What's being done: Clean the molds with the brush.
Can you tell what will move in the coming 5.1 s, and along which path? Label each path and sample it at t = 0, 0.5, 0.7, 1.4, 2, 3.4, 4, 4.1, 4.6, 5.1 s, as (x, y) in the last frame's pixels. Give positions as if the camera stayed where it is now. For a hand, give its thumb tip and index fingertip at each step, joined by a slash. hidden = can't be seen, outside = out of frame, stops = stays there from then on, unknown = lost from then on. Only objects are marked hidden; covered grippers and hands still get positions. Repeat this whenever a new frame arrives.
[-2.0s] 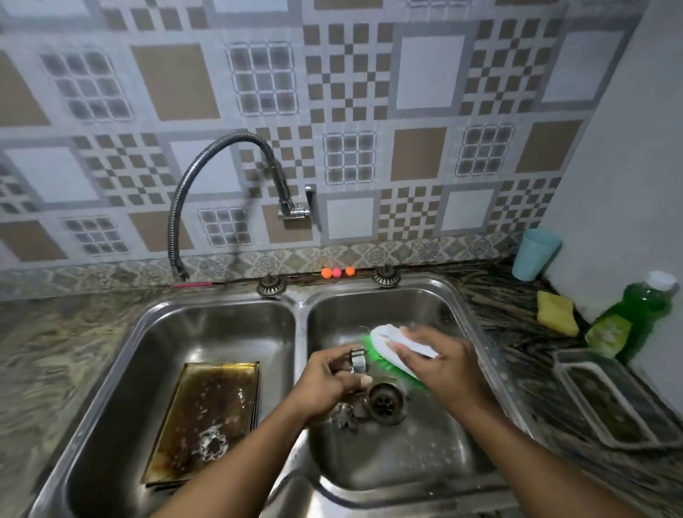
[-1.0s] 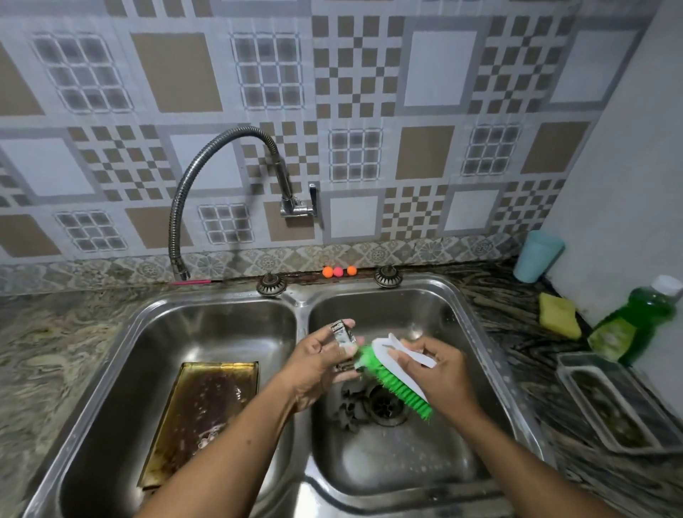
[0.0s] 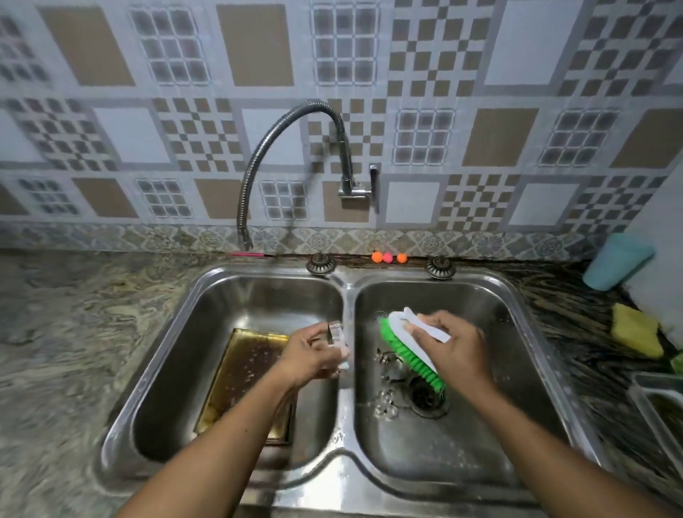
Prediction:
white scrub brush with green bristles: (412, 344) (316, 365) (319, 365) (464, 378) (492, 408) outside (668, 374) (621, 357) (446, 344) (381, 330)
small metal cookie mold: (337, 342) (240, 389) (240, 398) (237, 411) stops
small fluted metal cookie mold: (386, 404) hidden hidden hidden (399, 412) (605, 392) (546, 357) (524, 352) (396, 345) (351, 304)
left hand: (347, 359)/(343, 335) (239, 404)/(241, 377) (233, 406)/(241, 387) (399, 388)/(400, 379) (391, 422)/(394, 402) (616, 415)/(598, 388) (551, 380)/(547, 353) (528, 375)/(526, 348) (412, 361)/(413, 334) (365, 330)/(362, 303)
right hand: (410, 327)/(421, 328) (310, 349)/(320, 340) (312, 348)/(323, 340) (458, 359)/(469, 362) (483, 390)/(490, 389) outside (668, 360)/(679, 359) (621, 340)/(624, 335) (449, 334)/(457, 327) (386, 317)/(392, 321)

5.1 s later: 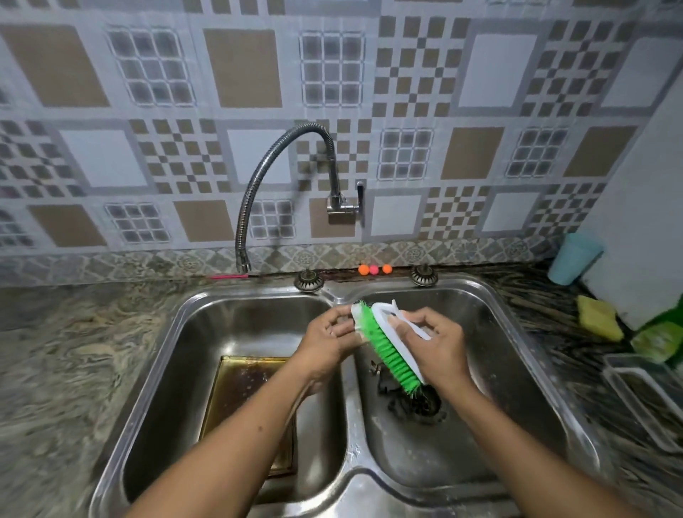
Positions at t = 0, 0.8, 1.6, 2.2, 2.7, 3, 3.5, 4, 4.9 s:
white scrub brush with green bristles: (390, 342) (372, 354) (331, 360) (329, 387) (443, 356) (468, 381) (483, 386) (540, 360) (642, 389)
small fluted metal cookie mold: (357, 318) (336, 323) (265, 376) (241, 421) (233, 427) stops
small smooth metal cookie mold: (400, 405) (400, 405) (400, 405) (400, 405) (400, 405) (401, 408) (404, 412) (465, 385) (528, 370)
left hand: (373, 343)/(366, 316) (347, 346)/(346, 323) (271, 397)/(263, 374) (254, 426)/(238, 401) (390, 368)/(387, 366) (412, 413)/(412, 394) (411, 420)/(407, 411) (481, 400)/(468, 364) (559, 393)/(543, 362)
right hand: (393, 328)/(399, 331) (373, 336)/(379, 341) (326, 343)/(335, 341) (321, 374)/(329, 364) (440, 341)/(446, 337) (462, 369)/(466, 363) (480, 376)/(481, 370) (535, 346)/(536, 340) (647, 379)/(649, 369)

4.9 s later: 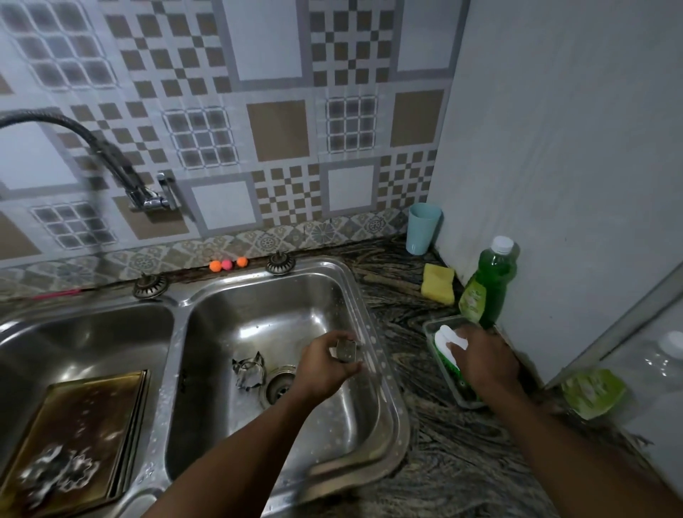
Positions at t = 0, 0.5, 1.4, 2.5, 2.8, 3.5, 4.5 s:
white scrub brush with green bristles: (449, 350) (379, 315) (209, 348) (211, 348) (188, 346) (142, 387) (117, 413)
small smooth metal cookie mold: (345, 349) (313, 331) (169, 341) (173, 336) (154, 343) (48, 382) (57, 457)
left hand: (364, 369)/(355, 340) (331, 346)/(325, 319) (179, 366)/(195, 326) (181, 357)/(196, 317) (165, 366)/(179, 325) (44, 401)/(60, 364) (65, 458)/(49, 420)
right hand: (450, 340)/(459, 330) (376, 298)/(381, 294) (211, 331)/(218, 332) (213, 332)/(216, 331) (189, 328)/(194, 329) (137, 372)/(151, 362) (113, 402)/(119, 391)

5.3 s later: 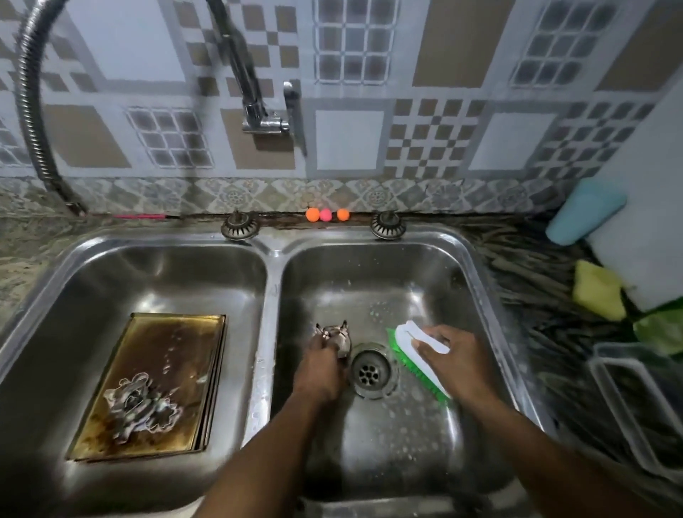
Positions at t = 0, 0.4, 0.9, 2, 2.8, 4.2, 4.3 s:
white scrub brush with green bristles: (418, 357) (428, 364) (472, 343) (645, 400) (433, 342) (310, 361) (305, 351)
round metal cookie mold: (337, 346) (338, 363) (377, 349) (521, 367) (375, 323) (259, 330) (262, 326)
left hand: (344, 366)/(340, 346) (338, 377)/(339, 361) (392, 366)/(381, 323) (541, 402)/(539, 357) (405, 360)/(405, 309) (255, 373)/(271, 313) (256, 371)/(274, 311)
right hand: (414, 344)/(421, 335) (423, 351)/(426, 344) (467, 327)/(470, 322) (650, 388)/(655, 378) (431, 317)/(438, 301) (299, 333)/(319, 315) (299, 329)/(310, 314)

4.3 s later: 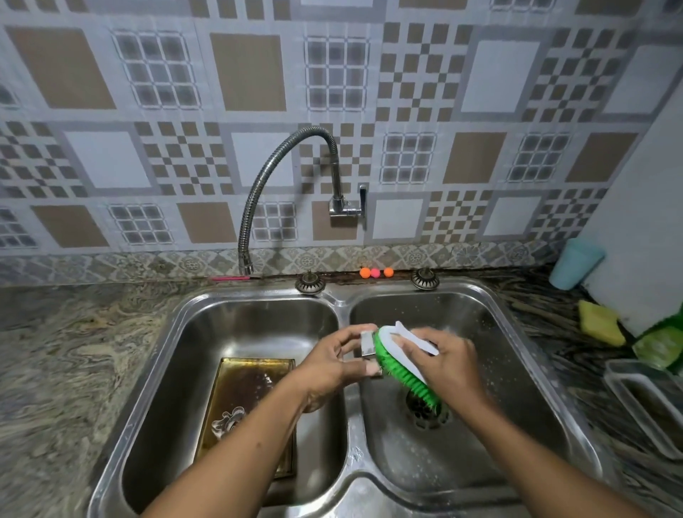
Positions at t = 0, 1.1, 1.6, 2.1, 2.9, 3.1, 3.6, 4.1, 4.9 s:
white scrub brush with green bristles: (406, 361) (320, 359) (303, 397) (350, 371) (459, 368) (458, 375) (500, 364) (656, 379) (654, 399)
round metal cookie mold: (368, 347) (264, 382) (240, 425) stops
angular metal cookie mold: (392, 367) (392, 367) (392, 367) (392, 367) (392, 367) (397, 370) (436, 366) (562, 370) (562, 382)
left hand: (378, 374)/(379, 334) (273, 407)/(270, 369) (248, 436)/(237, 397) (278, 385)/(268, 364) (398, 375)/(390, 356) (395, 381)/(391, 366) (433, 380)/(432, 374) (571, 387)/(563, 380) (559, 398)/(557, 389)
right hand: (401, 345)/(404, 336) (314, 343)/(325, 340) (291, 379)/(303, 373) (342, 353)/(352, 350) (456, 360)/(459, 354) (455, 369)/(456, 362) (495, 354)/(497, 350) (652, 355)/(654, 363) (655, 385)/(659, 381)

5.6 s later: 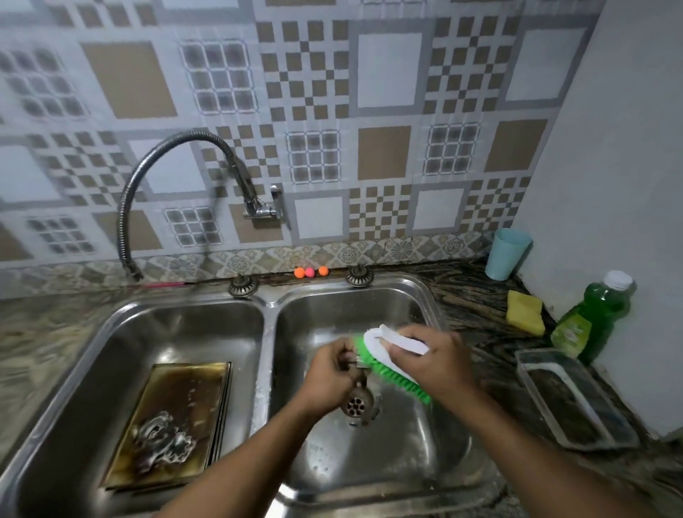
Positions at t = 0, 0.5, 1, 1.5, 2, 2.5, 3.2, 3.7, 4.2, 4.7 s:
white scrub brush with green bristles: (392, 359) (338, 353) (310, 364) (314, 376) (315, 385) (320, 380) (231, 364) (193, 384) (216, 387) (302, 363)
angular metal cookie mold: (355, 361) (295, 353) (267, 360) (255, 363) (267, 369) (270, 360) (153, 393) (120, 400) (134, 402) (134, 410)
left hand: (363, 372)/(366, 356) (309, 364)/(305, 350) (279, 351)/(279, 346) (268, 357)/(275, 346) (280, 363)/(285, 351) (285, 356)/(291, 343) (177, 389)/(165, 393) (144, 404)/(140, 397) (162, 406)/(158, 385) (266, 370)/(269, 365)
right hand: (389, 347)/(394, 338) (335, 339)/(342, 334) (310, 353)/(319, 339) (312, 360)/(322, 345) (315, 369)/(328, 349) (321, 364)/(328, 349) (224, 343)/(237, 349) (184, 370)/(199, 359) (208, 371)/(217, 370) (304, 348)/(305, 341)

